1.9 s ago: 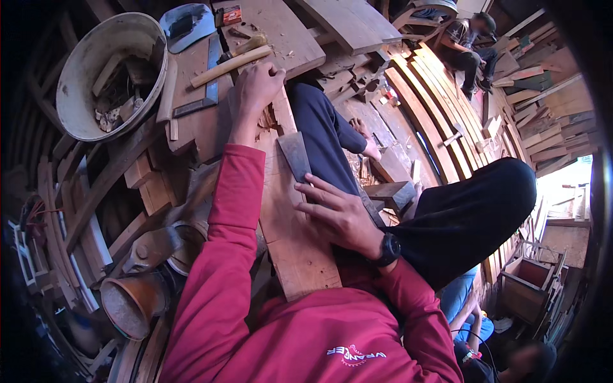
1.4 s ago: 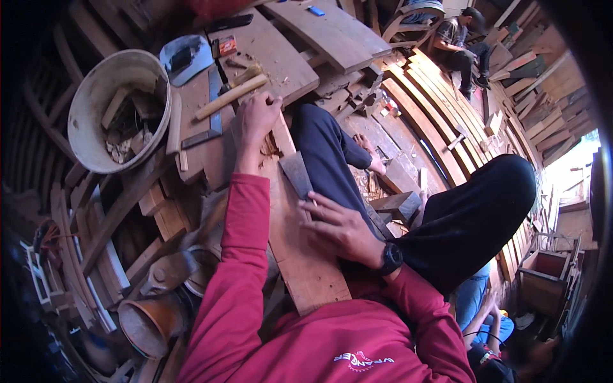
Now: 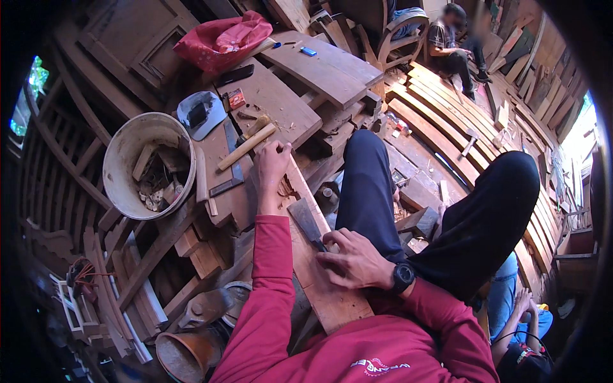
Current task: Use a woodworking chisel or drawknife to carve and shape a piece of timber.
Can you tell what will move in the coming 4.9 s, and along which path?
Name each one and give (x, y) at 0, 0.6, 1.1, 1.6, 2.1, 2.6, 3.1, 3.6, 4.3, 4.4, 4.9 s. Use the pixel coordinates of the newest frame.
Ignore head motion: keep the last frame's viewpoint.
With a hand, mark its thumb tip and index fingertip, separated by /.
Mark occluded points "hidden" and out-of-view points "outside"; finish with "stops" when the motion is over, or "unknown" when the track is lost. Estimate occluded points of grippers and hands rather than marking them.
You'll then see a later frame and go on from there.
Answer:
wide flat steel chisel: (310, 228) (334, 236) (354, 251) (347, 244) (347, 247) (346, 245) (338, 238) (347, 252) (334, 230) (334, 230) (337, 240)
notched timber plank: (308, 254) (318, 252) (325, 250) (324, 250) (322, 251) (320, 250) (320, 253) stops
right hand: (329, 269)/(317, 254) (352, 265)/(343, 229) (372, 276)/(356, 248) (366, 271)/(350, 245) (365, 273)/(350, 247) (364, 271)/(350, 246) (357, 264)/(342, 238) (366, 278)/(350, 251) (356, 257)/(338, 231) (355, 257)/(338, 231) (357, 269)/(340, 241)

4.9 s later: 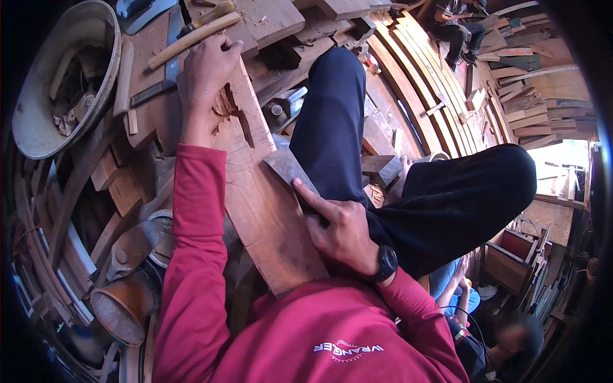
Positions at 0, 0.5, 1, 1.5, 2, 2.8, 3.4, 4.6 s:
wide flat steel chisel: (294, 178) (293, 173) (288, 166) (277, 138) (264, 108) (263, 106) (261, 105) (253, 93)
notched timber plank: (261, 187) (261, 187) (259, 187) (260, 186) (258, 188) (240, 188) (235, 188) (230, 182)
left hand: (240, 40)/(225, 48) (242, 39)/(227, 49) (239, 38)/(225, 47) (241, 40)/(226, 49) (240, 35)/(228, 46) (228, 36)/(218, 46) (226, 36)/(220, 47) (220, 28)/(219, 51)
right hand: (314, 218)/(299, 180) (312, 215)/(298, 175) (307, 207)/(292, 167) (296, 178)/(281, 142) (282, 147)/(270, 109) (276, 143)/(266, 107) (274, 138)/(262, 105) (262, 112)/(256, 101)

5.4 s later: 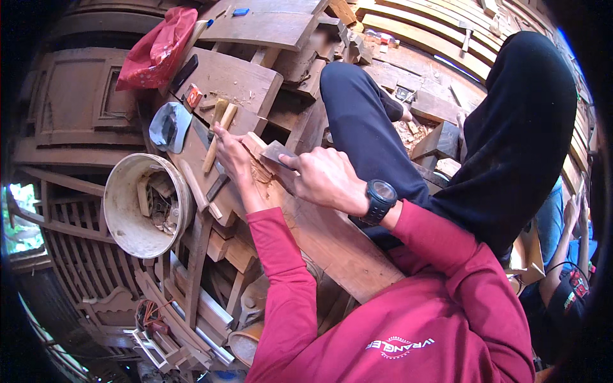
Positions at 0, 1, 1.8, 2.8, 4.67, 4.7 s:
wide flat steel chisel: (283, 158) (275, 143) (271, 144) (271, 144) (274, 141) (274, 140)
right hand: (301, 173)/(292, 163) (289, 158)/(274, 142) (282, 157)/(271, 144) (279, 161)/(273, 148) (294, 156)/(277, 135) (294, 155)/(277, 134)

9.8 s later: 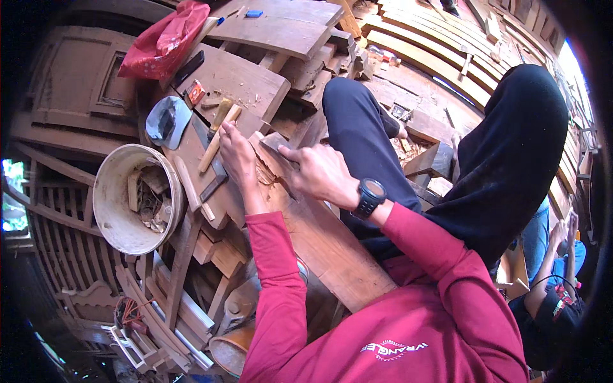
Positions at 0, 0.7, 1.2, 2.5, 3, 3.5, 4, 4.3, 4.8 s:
right hand: (300, 167)/(284, 148) (302, 175)/(289, 157) (304, 161)/(289, 143) (308, 170)/(290, 150) (301, 158)/(287, 137) (302, 169)/(287, 148) (290, 150)/(291, 145) (292, 158)/(289, 150) (306, 162)/(291, 143)

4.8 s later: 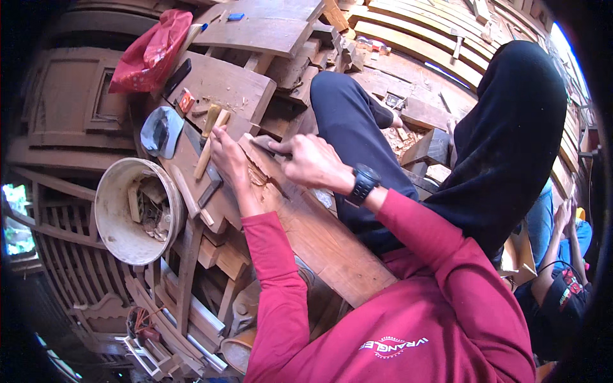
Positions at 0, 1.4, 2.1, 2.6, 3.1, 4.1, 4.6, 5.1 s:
wide flat steel chisel: (270, 146) (281, 155) (281, 157) (275, 151) (272, 148) (272, 139) (275, 149) (293, 135)
right hand: (293, 161)/(276, 143) (300, 173)/(281, 153) (297, 174)/(281, 155) (290, 167)/(273, 146) (287, 161)/(269, 142) (286, 155)/(269, 136) (290, 165)/(272, 146) (308, 152)/(296, 134)

